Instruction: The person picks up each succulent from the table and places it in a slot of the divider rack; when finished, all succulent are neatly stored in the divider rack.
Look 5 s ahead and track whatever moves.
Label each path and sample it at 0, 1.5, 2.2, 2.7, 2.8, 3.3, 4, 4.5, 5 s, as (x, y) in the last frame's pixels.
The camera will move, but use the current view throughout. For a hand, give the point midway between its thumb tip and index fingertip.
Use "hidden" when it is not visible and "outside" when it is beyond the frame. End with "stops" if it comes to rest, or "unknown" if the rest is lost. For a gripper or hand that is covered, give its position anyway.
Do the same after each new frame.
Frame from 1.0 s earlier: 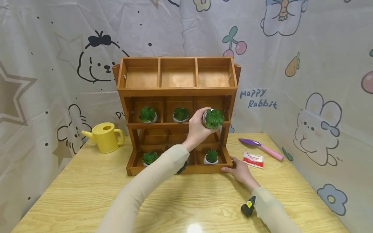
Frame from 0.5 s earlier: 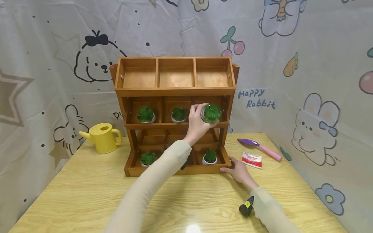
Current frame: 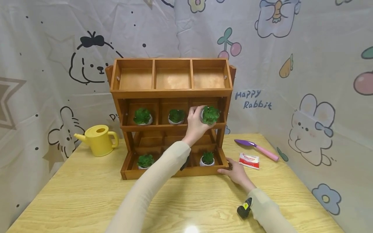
left hand: (210, 115) (210, 113) (209, 114) (209, 115) (209, 115) (209, 115) (209, 115) (207, 115) (204, 120)

